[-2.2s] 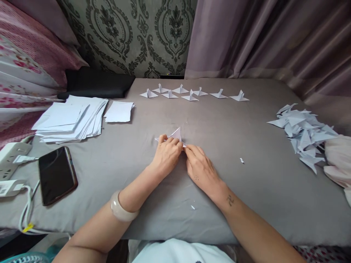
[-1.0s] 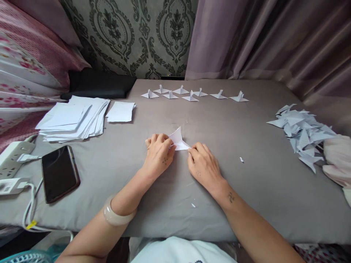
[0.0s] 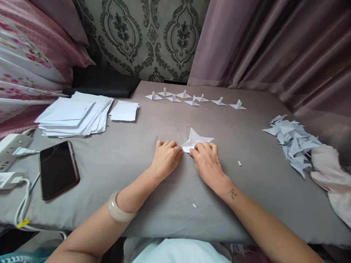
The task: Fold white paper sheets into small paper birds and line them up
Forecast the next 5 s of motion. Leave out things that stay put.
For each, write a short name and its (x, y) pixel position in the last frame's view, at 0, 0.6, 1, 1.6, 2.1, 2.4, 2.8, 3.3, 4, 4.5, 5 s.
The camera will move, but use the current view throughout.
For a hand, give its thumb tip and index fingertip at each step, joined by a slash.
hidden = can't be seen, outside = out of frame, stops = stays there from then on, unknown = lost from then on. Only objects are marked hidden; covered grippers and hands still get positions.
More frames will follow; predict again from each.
left hand: (181, 151)/(183, 152) (179, 146)/(180, 150) (180, 146)/(180, 149) (178, 146)/(178, 148) (177, 147)/(181, 147) (184, 153)/(188, 154) (182, 155)/(186, 155) (182, 156)/(191, 150) (178, 158)/(188, 153) (181, 153)/(188, 149) (188, 161)/(190, 152)
right hand: (194, 154)/(191, 155) (193, 144)/(194, 152) (192, 143)/(194, 149) (193, 144)/(194, 149) (192, 144)/(194, 148) (192, 144)/(193, 149) (202, 149)/(193, 142) (200, 156)/(194, 147) (200, 156)/(193, 149) (197, 156)/(195, 144) (196, 157)/(190, 148)

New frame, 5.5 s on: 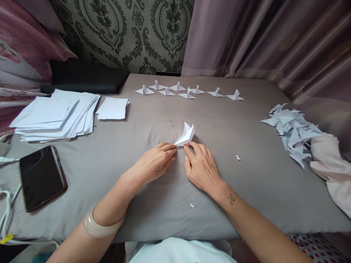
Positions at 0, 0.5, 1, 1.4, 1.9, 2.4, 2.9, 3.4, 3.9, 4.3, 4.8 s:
white folded paper bird: (186, 136) (185, 135) (183, 136) (185, 137) (188, 138) (189, 143) (192, 138) (188, 134) (192, 136) (181, 123) (185, 127)
left hand: (174, 157)/(179, 153) (170, 155)/(175, 154) (167, 149)/(173, 151) (167, 147)/(171, 150) (167, 145)/(172, 143) (181, 132)/(184, 128) (189, 129)/(188, 132) (182, 124)/(179, 127) (189, 132)/(186, 134) (175, 120)/(172, 123) (184, 127)/(181, 122)
right hand: (188, 157)/(183, 146) (182, 158)/(179, 146) (177, 157)/(174, 145) (189, 155)/(183, 149) (201, 148)/(192, 138) (198, 139)/(191, 140) (197, 129)/(192, 129) (195, 127)/(196, 118) (197, 128)/(198, 115) (194, 126)/(197, 120) (192, 128)/(190, 123)

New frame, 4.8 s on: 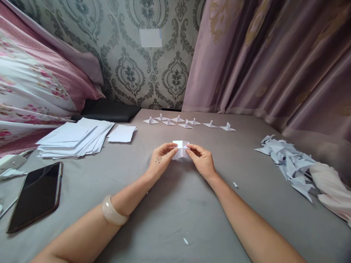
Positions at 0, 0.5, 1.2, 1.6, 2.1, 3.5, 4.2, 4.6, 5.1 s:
white folded paper bird: (181, 150) (183, 150) (182, 156) (181, 157) (181, 154) (182, 158) stops
left hand: (179, 149)/(177, 145) (179, 151)/(180, 149) (180, 152)/(181, 153) (173, 149)/(174, 148) (180, 152)/(180, 150) (180, 156)/(180, 157) (182, 156)/(180, 156) (181, 153)/(180, 154) (181, 152)/(180, 153)
right hand: (187, 150)/(186, 147) (187, 151)/(187, 148) (185, 152)/(183, 152) (192, 149)/(192, 152) (184, 153)/(183, 150) (186, 156)/(183, 157) (186, 156)/(183, 157) (183, 156)/(184, 154) (184, 157)/(184, 158)

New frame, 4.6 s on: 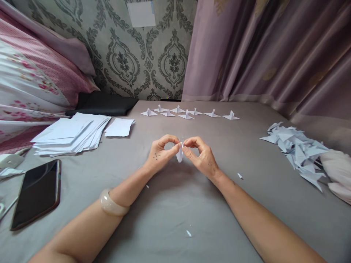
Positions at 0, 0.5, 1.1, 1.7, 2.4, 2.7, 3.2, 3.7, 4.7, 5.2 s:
white folded paper bird: (180, 152) (181, 151) (182, 150) (183, 146) (183, 146) (183, 143) (183, 136) (182, 136) (182, 133) (181, 133)
left hand: (181, 145)/(180, 146) (181, 144)/(180, 146) (181, 144)/(181, 145) (182, 146)/(180, 146) (183, 147)/(181, 139) (185, 147)/(183, 145) (180, 140)/(183, 137) (181, 143)/(180, 140) (179, 139)/(182, 137) (178, 139)/(180, 136)
right hand: (184, 149)/(185, 146) (185, 150)/(185, 150) (185, 149)/(184, 151) (188, 145)/(187, 147) (186, 145)/(192, 137) (188, 143)/(187, 133) (185, 143)/(185, 144) (187, 143)/(184, 143) (186, 142)/(186, 134) (186, 142)/(182, 139)

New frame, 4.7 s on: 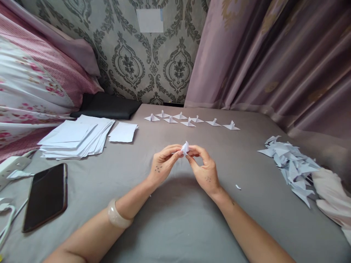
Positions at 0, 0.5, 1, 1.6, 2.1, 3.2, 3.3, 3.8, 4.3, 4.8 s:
white folded paper bird: (185, 148) (184, 148) (185, 150) (185, 149) (185, 149) (184, 152) (184, 152) (187, 156) (188, 157) (187, 161)
left hand: (182, 154)/(185, 152) (181, 154)/(182, 150) (184, 156)/(184, 153) (183, 155)/(182, 152) (183, 156)/(184, 155) (184, 155)/(184, 153) (183, 155)/(184, 153) (184, 160)/(188, 158) (186, 160)/(187, 159) (187, 160)/(187, 160)
right hand: (188, 156)/(188, 149) (188, 157)/(185, 154) (186, 156)/(187, 154) (187, 156)/(185, 154) (186, 156)/(185, 155) (187, 154)/(189, 152) (187, 155)/(189, 152) (193, 157)/(188, 156) (198, 156)/(189, 156) (197, 157)/(191, 161)

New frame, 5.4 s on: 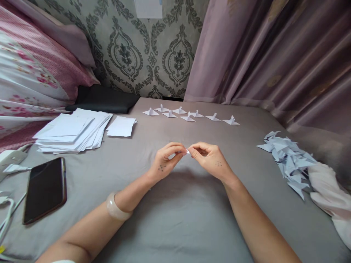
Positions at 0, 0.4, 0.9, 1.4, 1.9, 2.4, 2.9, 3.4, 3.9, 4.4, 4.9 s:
white folded paper bird: (188, 152) (188, 152) (183, 148) (183, 149) (183, 155) (176, 156) (176, 156) (180, 149) (184, 152) (185, 156) (221, 156)
left hand: (185, 155)/(188, 154) (186, 155)/(187, 154) (182, 148)/(182, 148) (182, 151)/(182, 151) (182, 148)/(180, 149) (178, 145)/(176, 149) (177, 145)/(176, 146) (182, 153)/(178, 153) (187, 156)/(181, 160) (188, 158)/(181, 165) (158, 157)/(156, 147)
right hand: (190, 150)/(188, 152) (193, 148)/(189, 151) (185, 150)/(184, 148) (187, 151)/(184, 150) (185, 148)/(186, 148) (178, 156)/(177, 156) (177, 157)/(179, 160) (186, 147)/(183, 151) (183, 151)/(184, 154) (186, 148)/(188, 158) (220, 152)/(217, 151)

